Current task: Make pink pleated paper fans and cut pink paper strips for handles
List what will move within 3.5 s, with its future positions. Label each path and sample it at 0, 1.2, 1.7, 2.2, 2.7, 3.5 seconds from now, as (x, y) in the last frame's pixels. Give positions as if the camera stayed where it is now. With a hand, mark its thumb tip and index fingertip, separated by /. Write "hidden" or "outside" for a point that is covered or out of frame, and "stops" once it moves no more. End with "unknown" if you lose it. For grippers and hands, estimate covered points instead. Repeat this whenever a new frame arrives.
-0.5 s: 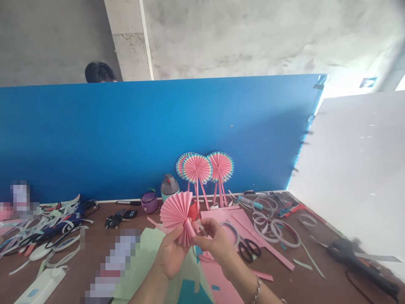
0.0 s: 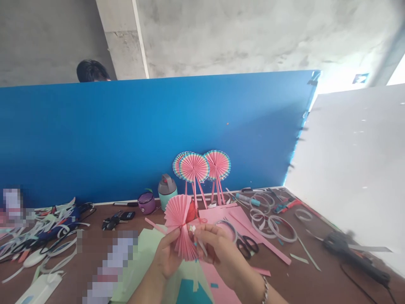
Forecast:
pink pleated paper fan: (182, 225) (185, 229) (185, 230) (184, 232) (184, 233) (179, 234)
short white tape strip: (200, 242) (199, 249) (200, 251) (200, 256) (199, 257) (195, 257)
left hand: (186, 227)/(192, 230) (191, 236)/(199, 238) (190, 239)/(200, 241) (192, 241)/(200, 241) (192, 244)/(200, 247) (186, 245)/(190, 242)
right hand: (200, 230)/(202, 239) (199, 240)/(200, 252) (198, 242)/(200, 253) (194, 243)/(196, 254) (194, 246)/(197, 254) (195, 255)/(196, 250)

